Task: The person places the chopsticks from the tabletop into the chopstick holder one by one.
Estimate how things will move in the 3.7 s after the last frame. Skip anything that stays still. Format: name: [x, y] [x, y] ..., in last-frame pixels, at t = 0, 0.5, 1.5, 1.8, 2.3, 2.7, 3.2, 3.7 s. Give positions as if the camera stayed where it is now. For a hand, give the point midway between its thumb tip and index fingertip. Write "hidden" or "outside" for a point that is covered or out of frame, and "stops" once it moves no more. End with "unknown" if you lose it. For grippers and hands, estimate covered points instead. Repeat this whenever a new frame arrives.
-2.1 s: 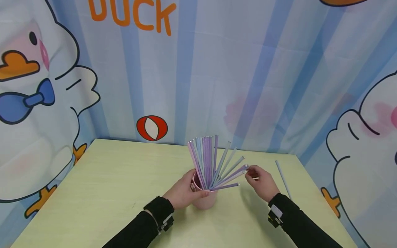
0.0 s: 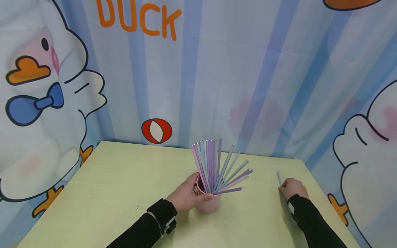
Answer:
light blue straw-like chopstick: [283, 191] [278, 190] [262, 160] [260, 151] [258, 150] [252, 155] [243, 162] hidden
right hand: [274, 184] [271, 182] [264, 147] [263, 142] [262, 140] [257, 145] [246, 151] unknown

